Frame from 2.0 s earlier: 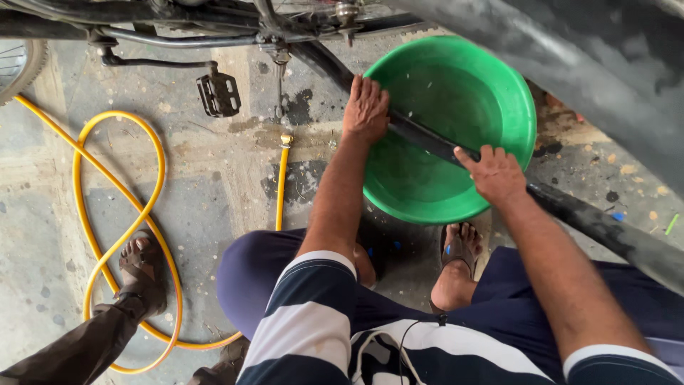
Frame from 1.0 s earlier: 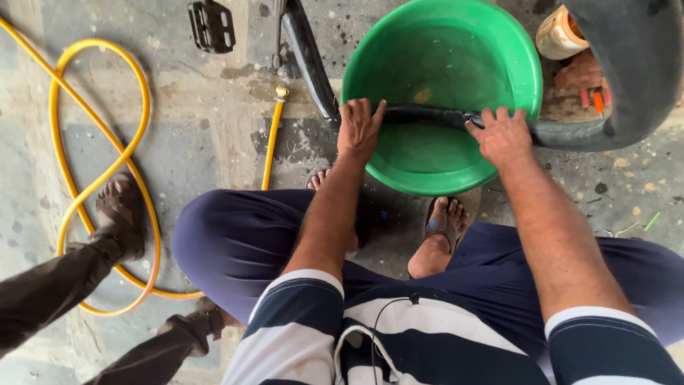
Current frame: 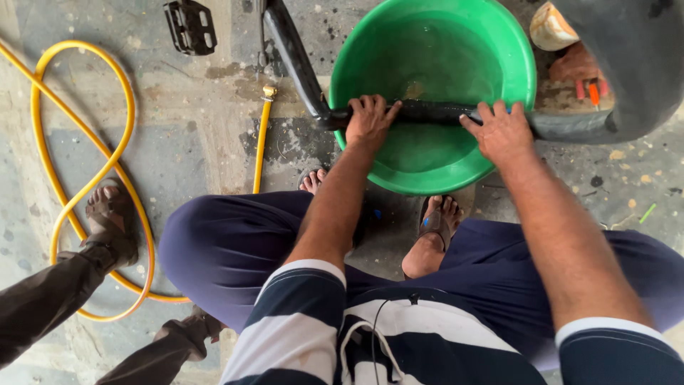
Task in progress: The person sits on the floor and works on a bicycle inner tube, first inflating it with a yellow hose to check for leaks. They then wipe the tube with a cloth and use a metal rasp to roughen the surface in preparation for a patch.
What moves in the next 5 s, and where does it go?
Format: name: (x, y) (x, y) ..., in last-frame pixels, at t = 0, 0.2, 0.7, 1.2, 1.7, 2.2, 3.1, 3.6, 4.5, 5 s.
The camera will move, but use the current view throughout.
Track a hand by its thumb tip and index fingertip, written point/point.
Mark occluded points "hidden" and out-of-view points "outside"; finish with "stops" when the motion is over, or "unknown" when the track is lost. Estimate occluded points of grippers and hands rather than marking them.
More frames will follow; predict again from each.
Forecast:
black bicycle inner tube: (433, 112) (436, 105) (408, 97) (419, 97) (420, 99) (430, 98) (439, 99) (433, 97) (426, 103) (405, 112)
left hand: (385, 116)/(402, 95) (365, 108)/(375, 88) (340, 105)/(332, 84) (375, 108)/(385, 90) (375, 110)/(382, 90) (377, 106)/(381, 88) (380, 104)/(378, 89) (383, 107)/(382, 88) (371, 107)/(372, 94) (334, 151)/(326, 130)
right hand: (476, 126)/(458, 112) (508, 124)/(490, 112) (471, 112)/(452, 92) (469, 116)/(452, 96) (467, 116)/(452, 100) (485, 145)/(467, 115) (518, 139)/(500, 131) (491, 109)/(477, 92) (492, 106)/(478, 88) (468, 66)/(470, 49)

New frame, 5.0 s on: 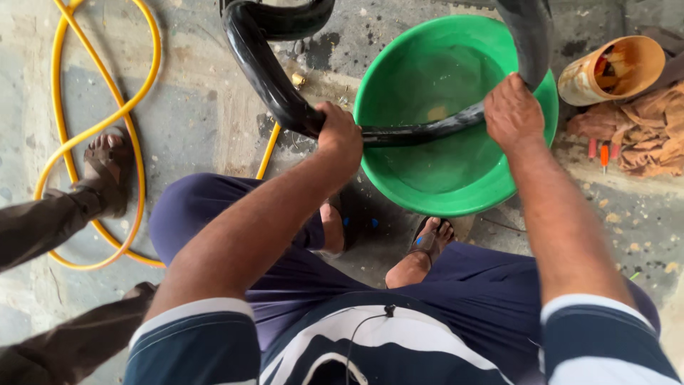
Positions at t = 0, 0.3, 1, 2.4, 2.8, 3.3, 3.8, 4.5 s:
black bicycle inner tube: (422, 133) (420, 130) (436, 124) (433, 124) (522, 158) (444, 87) (450, 60) (444, 26)
left hand: (345, 154)/(342, 132) (354, 151)/(348, 136) (387, 148)/(391, 128) (386, 137)/(382, 128) (446, 151)/(459, 137) outside outside outside
right hand: (492, 103)/(497, 87) (481, 89)/(486, 87) (483, 89)/(486, 88) (475, 110)/(473, 92) (432, 173)/(439, 133) (619, 166)/(649, 132) (600, 117)/(636, 99) (498, 99)/(558, 64)

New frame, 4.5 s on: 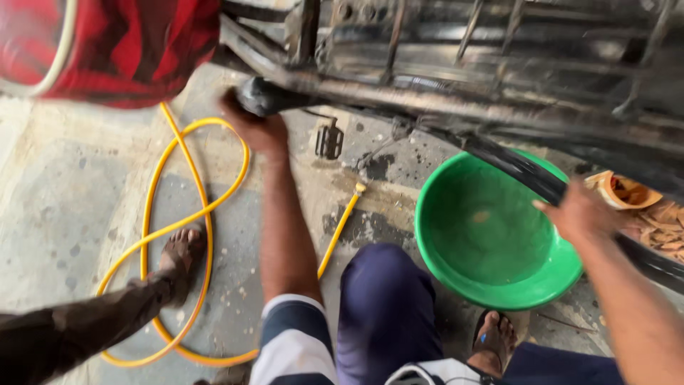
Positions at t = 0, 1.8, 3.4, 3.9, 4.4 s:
black bicycle inner tube: (492, 153) (565, 253) (487, 246) (493, 253) (480, 241)
left hand: (249, 90)/(218, 80) (385, 81)/(365, 49) (432, 252)/(422, 240) (418, 263)/(408, 258) (397, 283)/(388, 285)
right hand: (533, 204)/(579, 178) outside unknown

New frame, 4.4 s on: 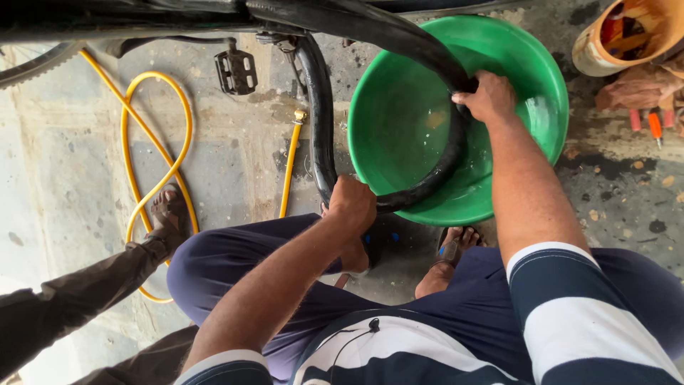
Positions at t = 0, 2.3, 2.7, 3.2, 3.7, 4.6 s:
black bicycle inner tube: (454, 144) (462, 156) (464, 142) (476, 108) (486, 114) (508, 107)
green plastic basin: (457, 120) (457, 120) (450, 131) (465, 136) (526, 183) (676, 328)
left hand: (365, 206)/(358, 209) (412, 183)/(401, 162) (385, 188)/(372, 168) (362, 192)/(349, 175) (372, 188)/(357, 169) (399, 177)/(382, 161)
right hand: (448, 94)/(470, 78) (532, 169)/(572, 127) (494, 176)/(499, 168) (482, 195)/(482, 191) (516, 242)/(522, 228) (590, 334)/(614, 325)

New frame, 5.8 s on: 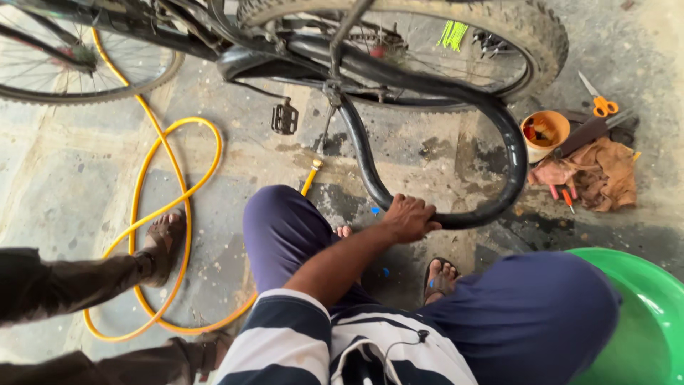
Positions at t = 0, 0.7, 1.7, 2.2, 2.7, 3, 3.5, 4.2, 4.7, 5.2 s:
black bicycle inner tube: (515, 150) (543, 163) (311, 137) (295, 129) (356, 112) (358, 103) (362, 105) (374, 145) (374, 153) (375, 153)
small orange-handled screwdriver tool: (568, 199) (568, 199) (568, 199) (568, 199) hidden hidden hidden (412, 135) (392, 132) (394, 133)
left hand: (439, 228)/(428, 216) (411, 260)/(416, 237) (323, 140)/(330, 113) (297, 151)/(290, 100) (326, 134)/(331, 124) (326, 132)/(328, 128) (332, 131)/(345, 131) (368, 131)/(369, 122) (371, 135)/(371, 125) (372, 136)/(371, 125)
right hand: (615, 327)/(622, 319) (522, 178)/(529, 165) (446, 241)/(460, 212) (540, 217)/(548, 207) (526, 192)/(532, 185) (527, 188)/(533, 181) (528, 180)/(535, 174) (398, 138)/(398, 130) (391, 129)/(388, 133) (390, 130)/(387, 134)

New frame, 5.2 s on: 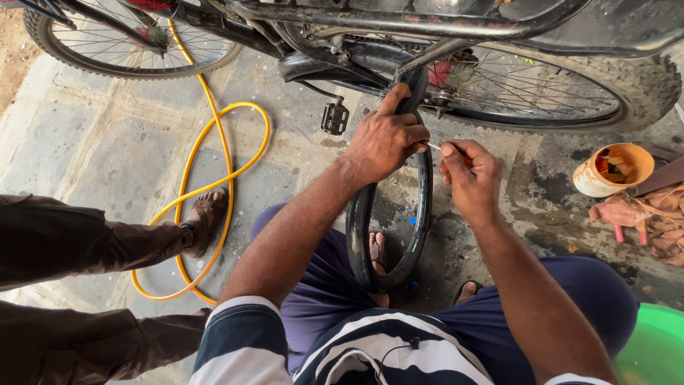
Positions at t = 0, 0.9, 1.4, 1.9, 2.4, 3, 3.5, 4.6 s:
black bicycle inner tube: (424, 169) (422, 170) (424, 170) (424, 172) (425, 175) (425, 176) (425, 176) (486, 165)
small orange-handled screwdriver tool: (449, 152) (435, 145) (448, 150) (434, 150) (442, 156) (435, 150) (439, 150) hidden
left hand: (425, 150)/(425, 139) (425, 143)/(422, 137) (424, 143)/(419, 138) (421, 146)/(417, 139) (419, 144)/(418, 140) (419, 142)/(417, 139) (419, 140)/(417, 138) (334, 92)/(311, 76)
right hand: (445, 146)/(441, 149) (433, 143)/(442, 145) (437, 142)/(445, 144) (434, 148)/(438, 150) (433, 153)/(438, 148) (428, 151)/(430, 151) (424, 152)/(427, 145) (504, 209)/(495, 202)

